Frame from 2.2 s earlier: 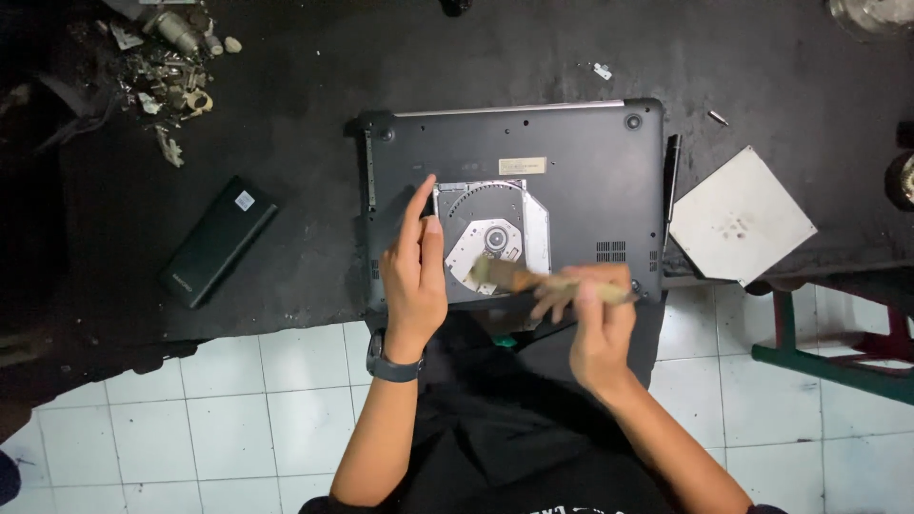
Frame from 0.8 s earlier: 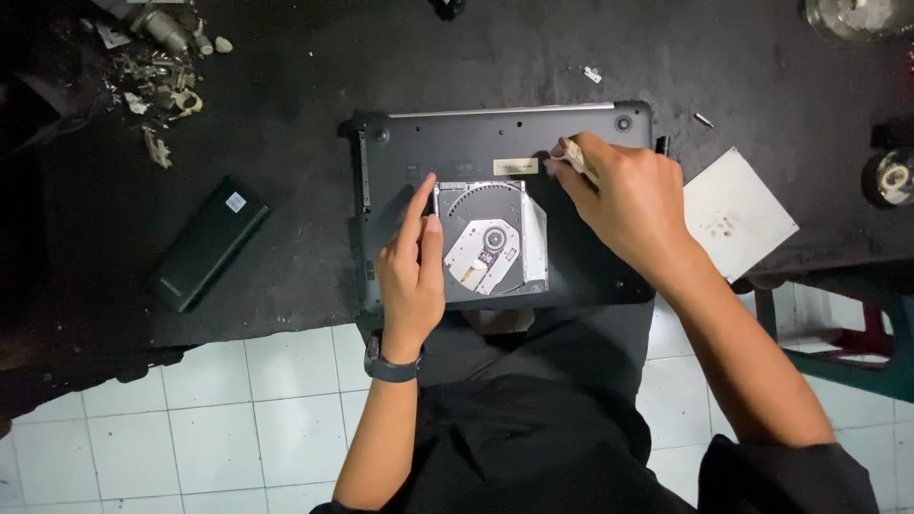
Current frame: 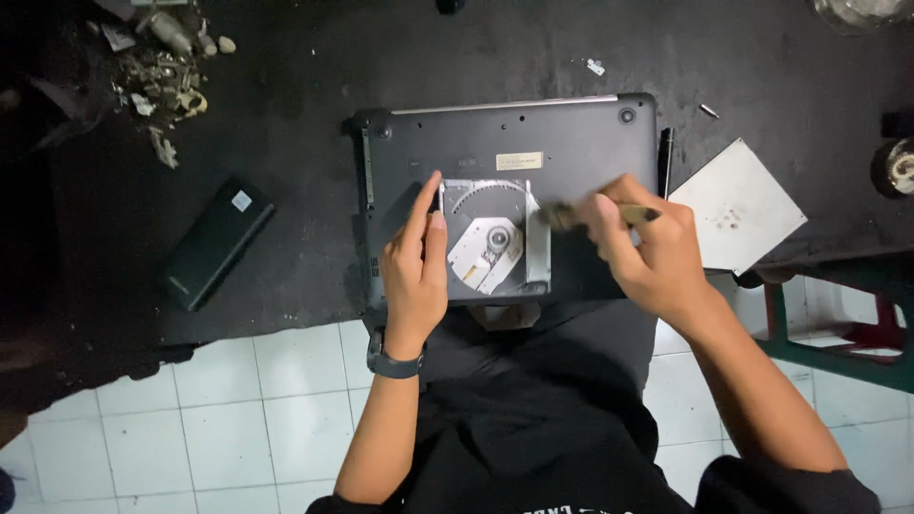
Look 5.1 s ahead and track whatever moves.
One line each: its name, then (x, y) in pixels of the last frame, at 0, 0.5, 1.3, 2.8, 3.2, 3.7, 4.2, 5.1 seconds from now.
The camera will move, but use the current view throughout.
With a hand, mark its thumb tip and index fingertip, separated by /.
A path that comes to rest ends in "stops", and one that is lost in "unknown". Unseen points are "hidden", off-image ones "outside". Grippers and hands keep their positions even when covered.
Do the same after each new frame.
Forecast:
wooden-handled paintbrush: (593, 214) (575, 268) (497, 235) (587, 255) (580, 233) (563, 250) (570, 217) (563, 228)
laptop optical disc drive: (496, 238) (486, 232) (475, 224) (488, 232) (493, 235) stops
left hand: (433, 220)/(438, 178) (429, 219)/(430, 178) (396, 236)/(416, 174) (426, 218)/(427, 184) (431, 216)/(432, 181) stops
right hand: (598, 199)/(586, 226) (596, 243)/(573, 278) (508, 212)/(495, 247) (598, 255)/(589, 258) (593, 228)/(578, 231) (571, 231)/(567, 253) (581, 207)/(569, 218) (573, 200)/(557, 229)

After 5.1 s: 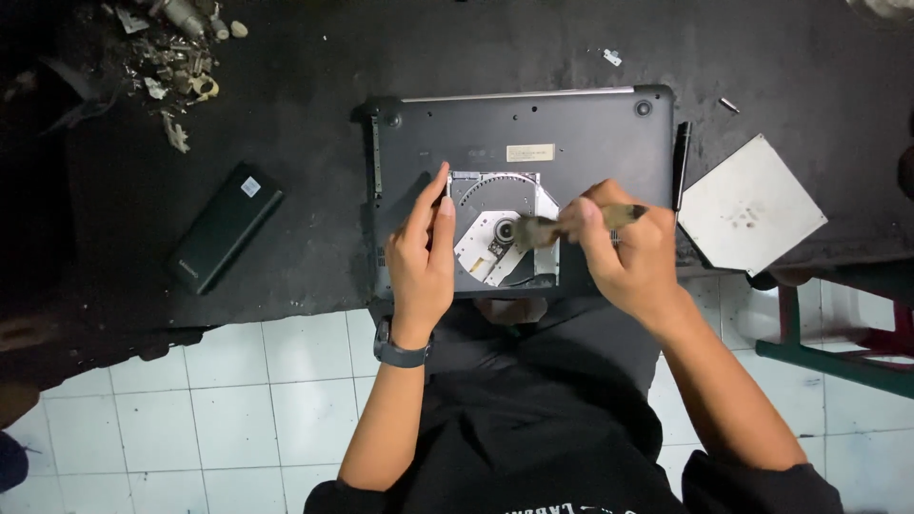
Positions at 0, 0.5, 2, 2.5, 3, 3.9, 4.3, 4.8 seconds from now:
wooden-handled paintbrush: (574, 223) (588, 218) (583, 213) (585, 237) (585, 250) (591, 234) (593, 232) (599, 212)
right hand: (586, 194)/(568, 224) (626, 187)/(592, 216) (626, 196)/(586, 204) (620, 204)/(585, 226) (623, 204)/(588, 236) (639, 203)/(595, 223) (630, 201)/(590, 221) (651, 201)/(608, 196)

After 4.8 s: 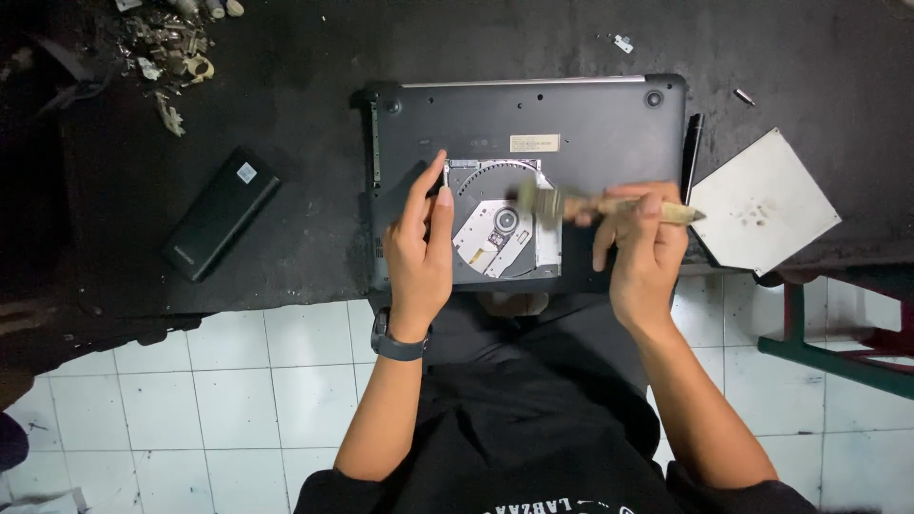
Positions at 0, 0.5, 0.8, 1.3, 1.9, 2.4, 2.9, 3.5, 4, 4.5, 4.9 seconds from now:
wooden-handled paintbrush: (604, 207) (599, 206) (597, 228) (604, 204) (592, 211) (585, 249) (576, 242) (579, 235) (547, 190) (505, 229) (509, 169)
right hand: (658, 197)/(614, 191) (646, 189)/(587, 222) (650, 198)/(600, 216) (655, 193)/(608, 192) (640, 192)/(592, 209) (606, 206)/(575, 240) (610, 211)/(578, 231) (647, 197)/(601, 200) (553, 187)/(526, 202) (504, 197)/(492, 229) (519, 153)/(512, 158)

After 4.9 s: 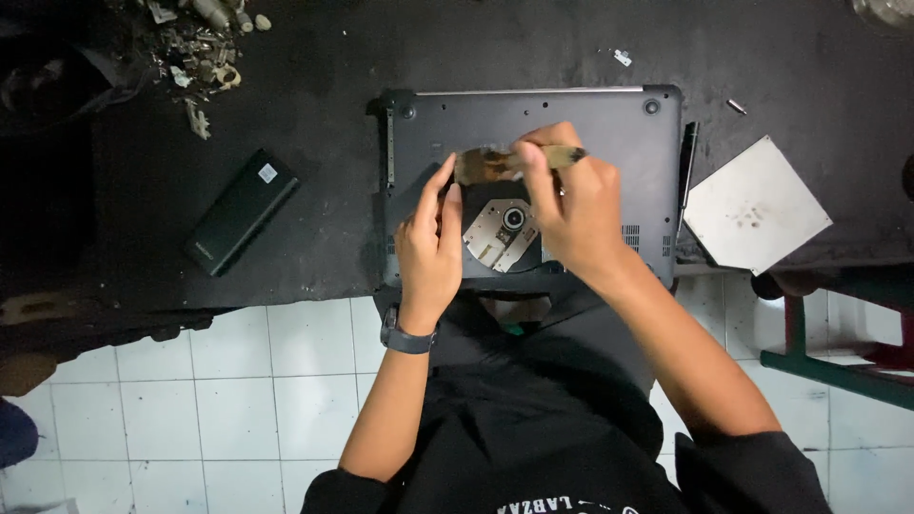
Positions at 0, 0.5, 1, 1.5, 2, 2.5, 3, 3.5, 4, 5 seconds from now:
wooden-handled paintbrush: (517, 163) (602, 264) (554, 278) (564, 173) (605, 182) (519, 263) (830, 202) (833, 162) (821, 151) (821, 151)
laptop optical disc drive: (511, 216) (510, 216) (510, 213) (516, 220) (511, 218) (504, 209) (494, 205) (500, 238) (527, 254) (470, 241)
left hand: (448, 194)/(452, 160) (449, 192)/(454, 160) (446, 193)/(453, 162) (453, 195)/(462, 162) (450, 197)/(454, 163) (431, 202)/(433, 168) (471, 197)/(463, 178) (480, 240)/(450, 184) (531, 272)/(488, 217) (484, 273)/(428, 206)
right hand: (527, 147)/(520, 153) (609, 264)/(611, 262) (574, 271)/(558, 269) (583, 163)/(568, 167) (628, 162)/(606, 177) (525, 253)/(521, 258) (893, 224)/(852, 213) (858, 188)/(858, 177) (743, 190)/(754, 182) (687, 169)/(718, 174)

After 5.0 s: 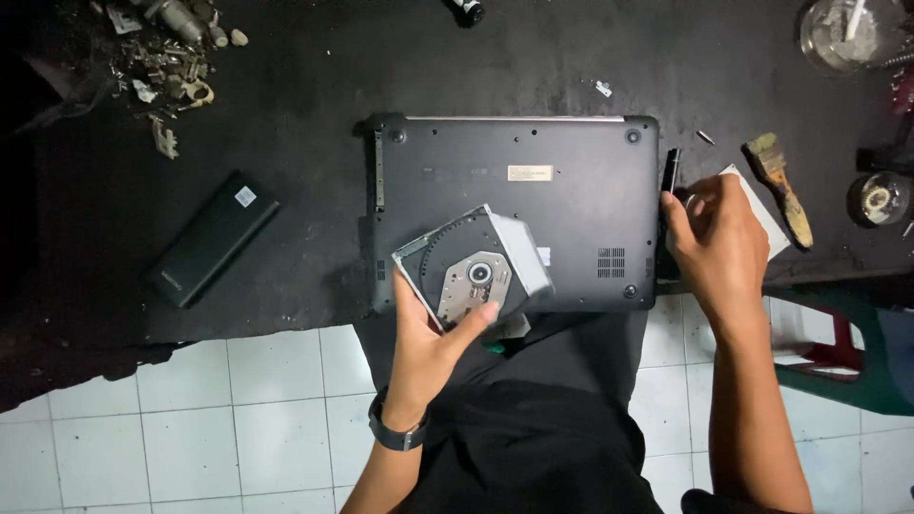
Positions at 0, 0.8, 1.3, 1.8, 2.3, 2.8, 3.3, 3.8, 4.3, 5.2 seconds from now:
laptop optical disc drive: (473, 273) (491, 237) (501, 229) (500, 222) (500, 222) (500, 222) (500, 222) (506, 220) (530, 216) (523, 212)
thin black precision screwdriver: (668, 193) (727, 191) (693, 182) (651, 144) (647, 141) (653, 143) (649, 146) (653, 141) (679, 151) (638, 135)
left hand: (490, 306)/(428, 236) (469, 247)/(465, 218) (488, 262)/(425, 198) (558, 402)/(565, 322) unknown
right hand: (669, 199)/(696, 204) (732, 188)/(746, 171) (651, 190)/(742, 151) (631, 149)/(707, 115) (626, 148)/(703, 111) (632, 147)/(712, 112) (628, 151)/(702, 116) (629, 151)/(703, 113) (659, 144)/(746, 123) (614, 140)/(699, 104)

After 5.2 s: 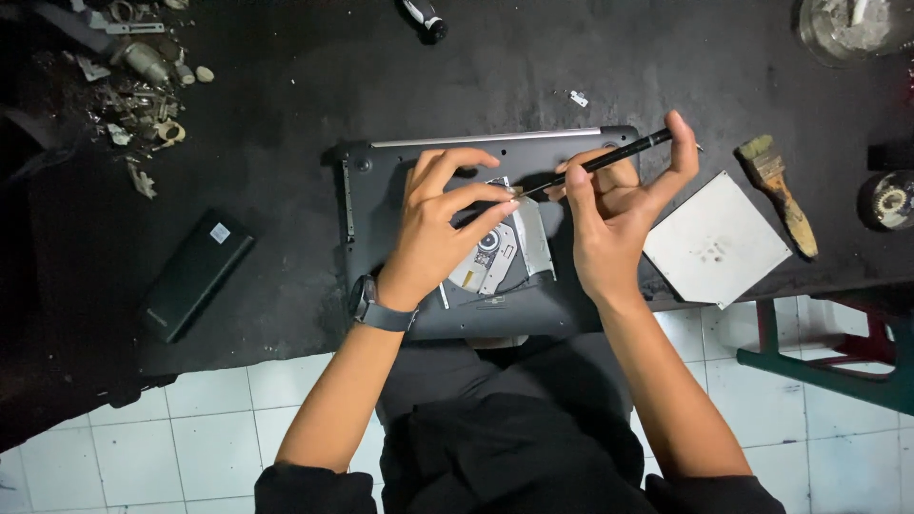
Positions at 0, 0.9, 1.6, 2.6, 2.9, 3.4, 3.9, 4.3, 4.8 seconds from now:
thin black precision screwdriver: (597, 164) (593, 171) (587, 177) (563, 204) (567, 197) (557, 204) (572, 201) (574, 197) (577, 195)
left hand: (513, 203)/(510, 199) (507, 204)/(501, 206) (505, 206)/(500, 209) (503, 208)/(499, 209) (496, 208)/(495, 207) (497, 208)/(498, 207) (498, 207)/(491, 208) (498, 206)/(495, 205) (501, 205)/(498, 204)
right hand: (580, 164)/(666, 124) (567, 175)/(656, 138) (562, 180)/(649, 143) (534, 203)/(620, 177) (545, 199)/(622, 171) (531, 206)/(610, 179) (553, 200)/(630, 178) (551, 197)/(639, 171) (554, 196)/(644, 168)

